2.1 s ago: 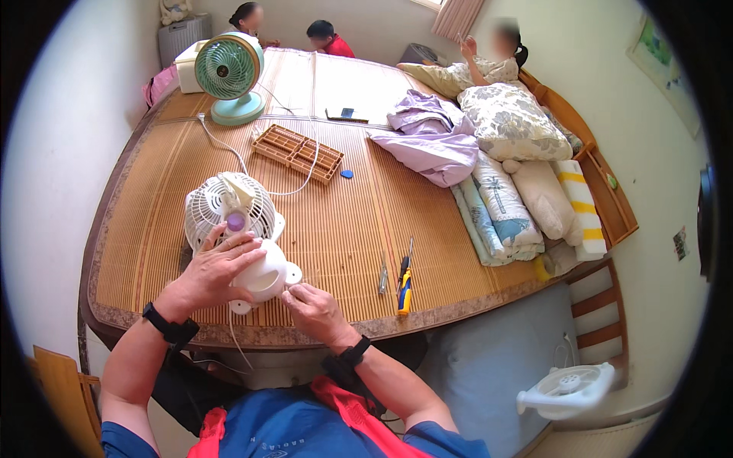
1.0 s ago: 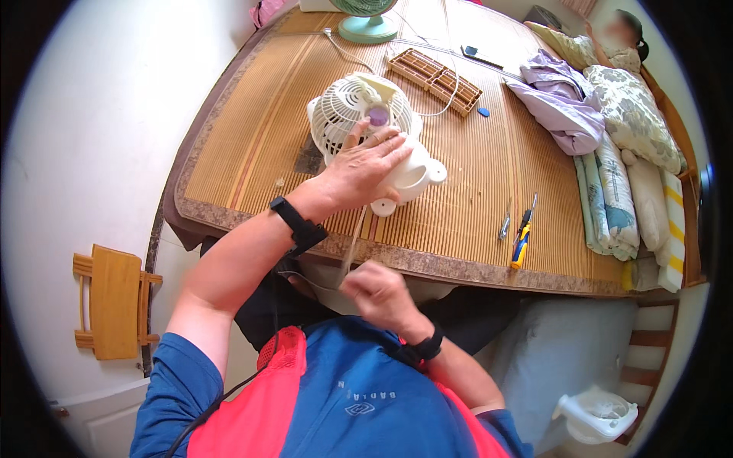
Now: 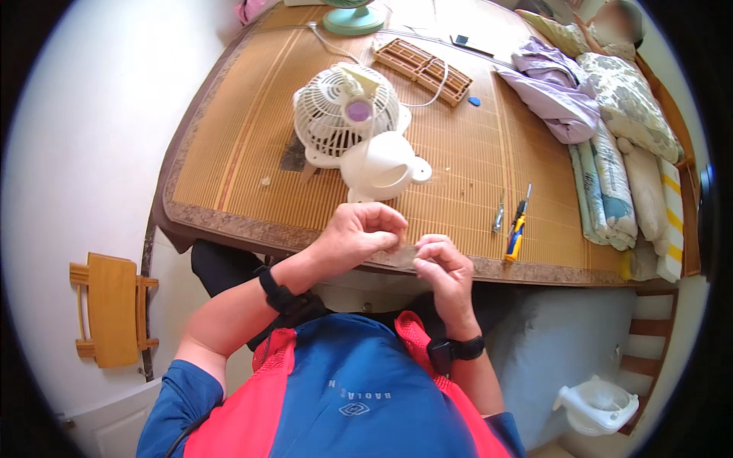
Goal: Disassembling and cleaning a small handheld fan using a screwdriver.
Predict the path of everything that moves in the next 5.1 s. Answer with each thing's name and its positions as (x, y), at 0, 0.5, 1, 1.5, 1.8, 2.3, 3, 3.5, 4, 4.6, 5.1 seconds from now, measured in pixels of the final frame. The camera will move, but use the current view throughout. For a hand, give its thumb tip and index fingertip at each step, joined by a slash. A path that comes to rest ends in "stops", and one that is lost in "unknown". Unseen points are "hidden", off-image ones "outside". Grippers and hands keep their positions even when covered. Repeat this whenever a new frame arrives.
strip of clear tape: (403, 254) (410, 245) (397, 252) (386, 257) (395, 260) (395, 256) (394, 253) (385, 253) (381, 270) (390, 260) (370, 251)
left hand: (396, 240)/(404, 226) (399, 243)/(403, 216) (396, 248)/(396, 242) (387, 251)/(393, 249) (392, 258)/(396, 256) (387, 247)/(391, 247) (383, 244)/(389, 243) (383, 257)/(385, 249) (376, 270)/(378, 262) (379, 259)/(387, 245) (358, 224)/(358, 224)
right hand: (416, 263)/(417, 261) (413, 247)/(424, 234) (401, 251)/(396, 244) (390, 262)/(391, 249) (396, 263)/(397, 255) (394, 267)/(400, 237) (398, 256)/(398, 245) (388, 259)/(387, 252) (384, 268)/(382, 269) (398, 260)/(393, 262) (379, 257)/(385, 225)

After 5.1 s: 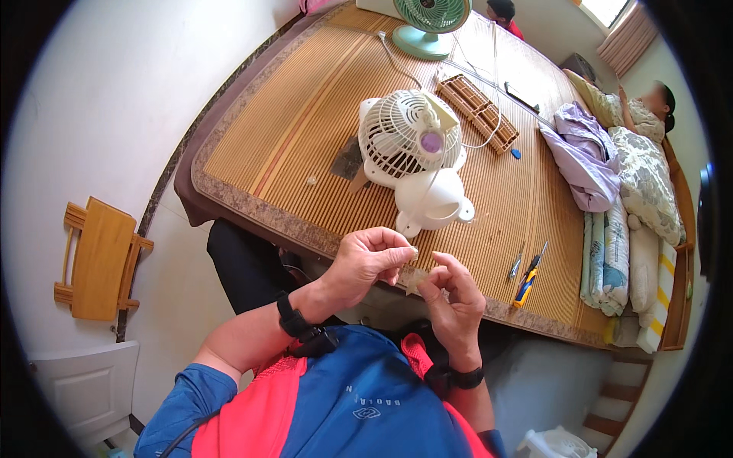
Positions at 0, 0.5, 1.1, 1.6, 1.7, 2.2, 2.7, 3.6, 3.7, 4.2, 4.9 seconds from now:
strip of clear tape: (413, 276) (396, 268) (400, 271) (412, 263) (408, 263) (401, 272) (396, 266) (388, 254) (393, 255) (399, 259) (311, 203)
left hand: (408, 249)/(407, 248) (395, 271)/(396, 256) (392, 263)/(392, 257) (393, 262)/(401, 258) (397, 266)/(404, 259) (389, 277)/(398, 262) (398, 293)/(402, 283) (374, 238)/(391, 239) (378, 243)/(395, 246) (380, 270)/(391, 258) (312, 207)/(309, 218)
right hand: (420, 283)/(433, 256) (400, 282)/(398, 258) (397, 277)/(402, 271) (418, 265)/(426, 262) (410, 266)/(418, 262) (405, 275)/(398, 278) (407, 285)/(390, 287) (400, 261)/(397, 256) (401, 259)/(398, 254) (399, 259)/(407, 253) (492, 244)/(490, 239)

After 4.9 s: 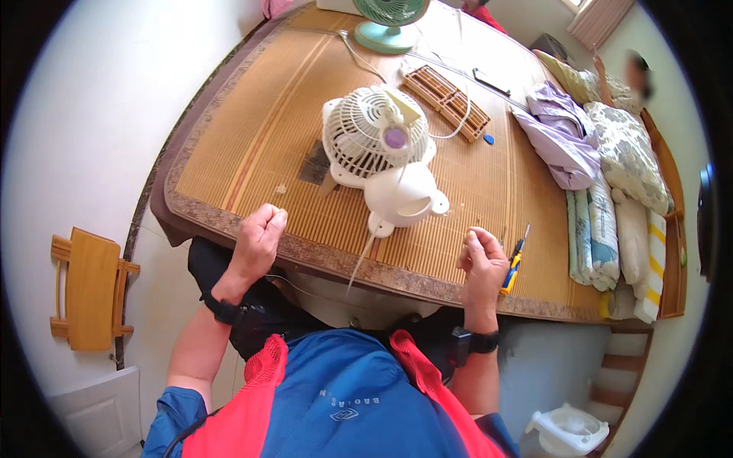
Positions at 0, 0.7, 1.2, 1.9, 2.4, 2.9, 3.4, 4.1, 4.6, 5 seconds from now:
white fan rear housing with blades: (384, 152) (384, 152) (386, 151) (379, 151) (384, 147) (389, 142) (390, 127) (271, 93) (242, 139) (239, 139)
white fan front housing with black grille: hidden hidden hidden hidden hidden (392, 208) (392, 208) (381, 160) (373, 158) (372, 157)
strip of clear tape: (282, 212) (264, 195) (253, 185) (253, 185) hidden hidden hidden hidden hidden hidden
left hand: (283, 216)/(282, 227) (260, 190)/(265, 177) (411, 240)/(425, 192) (389, 222)/(421, 188) (388, 212)/(417, 193) (402, 206)/(421, 184) (397, 169)/(423, 143) (227, 70)/(240, 51) (191, 173)/(195, 155) (206, 182)/(210, 169)
right hand: (471, 233)/(469, 229) (433, 231)/(443, 220) (450, 213)/(469, 195) (444, 216)/(437, 216) (438, 217)/(431, 217) (432, 219)/(427, 218) (437, 223)/(428, 222) (437, 208)/(427, 202) (407, 222)/(412, 205) (414, 228)/(412, 207)

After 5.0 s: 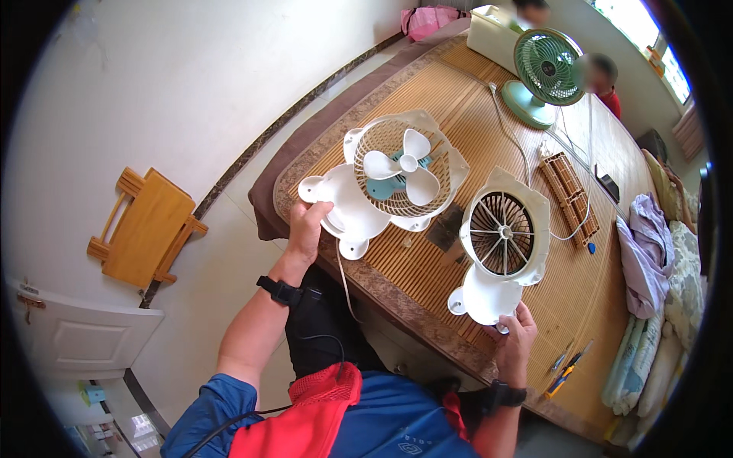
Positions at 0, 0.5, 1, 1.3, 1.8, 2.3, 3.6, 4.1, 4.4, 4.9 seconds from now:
white fan rear housing with blades: (386, 180) (388, 180) (385, 182) (390, 177) (452, 213) stops
white fan front housing with black grille: (500, 244) (502, 244) (502, 245) (501, 245) (494, 259) (478, 299) (464, 298) (469, 296) (475, 294) (483, 298)
left hand: (328, 201)/(334, 188) (343, 209)/(344, 192) (342, 215)/(343, 196) (338, 201)/(340, 185) (297, 217)/(300, 206) (428, 298)/(444, 255) (403, 324)/(423, 262) (399, 325)/(427, 260) (401, 318)/(433, 253) (429, 301)/(441, 259)
right hand: (504, 318)/(509, 296) (503, 319)/(507, 299) (505, 319)/(511, 298) (503, 319)/(508, 298) (501, 332)/(511, 307) (487, 368)/(495, 337) (484, 367)/(491, 338) (488, 366)/(498, 337) stops

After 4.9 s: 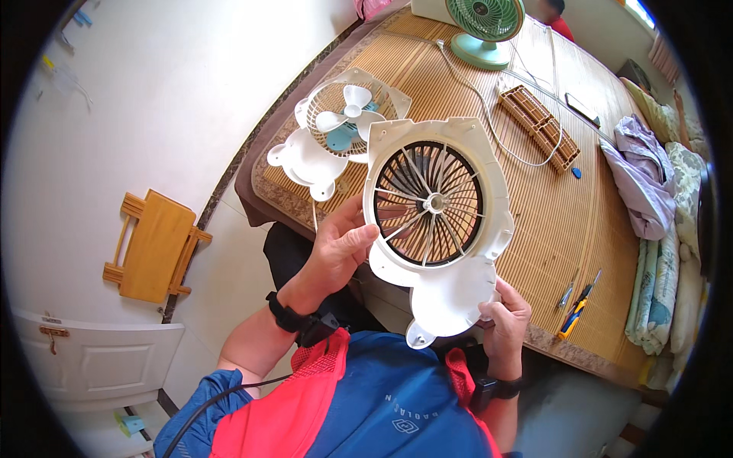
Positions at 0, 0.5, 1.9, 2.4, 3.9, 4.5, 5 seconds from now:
white fan front housing with black grille: (436, 220) (431, 223) (425, 193) (414, 180) (410, 183) (431, 203) (444, 219)
left hand: (372, 226)/(390, 193) (360, 228)/(381, 203) (387, 227)/(417, 191) (369, 250)/(400, 179) (371, 250)/(390, 184) (423, 307)/(439, 222) (410, 319)/(427, 268)
right hand: (485, 306)/(487, 272) (484, 311)/(483, 275) (446, 309)/(457, 289) (429, 316)/(432, 294) (427, 291)/(418, 312) (473, 242)/(482, 235) (482, 269)/(487, 286)

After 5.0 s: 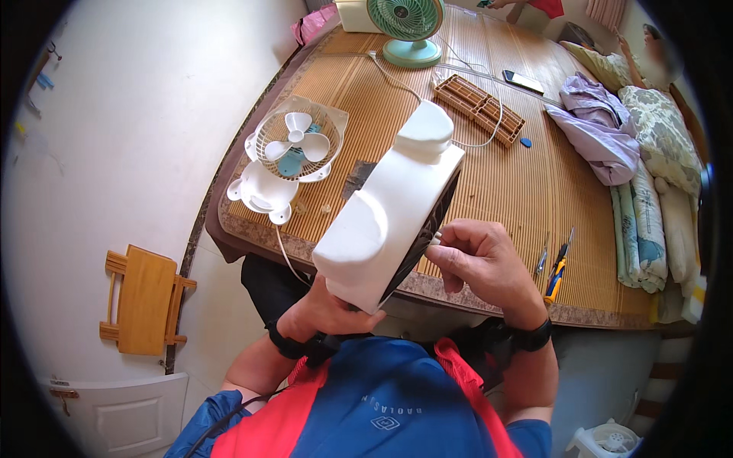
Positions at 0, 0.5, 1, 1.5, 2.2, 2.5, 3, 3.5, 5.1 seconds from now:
white fan front housing with black grille: (387, 212) (409, 225) (399, 229) (396, 219) (355, 197) (354, 199) (372, 210) (353, 199) (321, 194)
yellow and blue screwdriver: (559, 273) (559, 273) (559, 273) (559, 273) (560, 271) (560, 262) (571, 251) (579, 254) (406, 326)
left hand: (381, 313)/(384, 262) (376, 313)/(392, 275) (358, 319)/(373, 283) (349, 306)/(379, 257) (302, 244)/(319, 188) (308, 243)/(324, 186) (328, 251)/(353, 198) (335, 259)/(345, 200) (374, 271)/(365, 245)
right hand: (430, 249)/(443, 264) (437, 261)/(445, 279) (430, 267)/(435, 284) (428, 262)/(438, 279) (557, 278)/(562, 280) (555, 269)/(566, 264) (562, 257)/(574, 250) (571, 259)/(576, 261) (407, 296)/(390, 256)

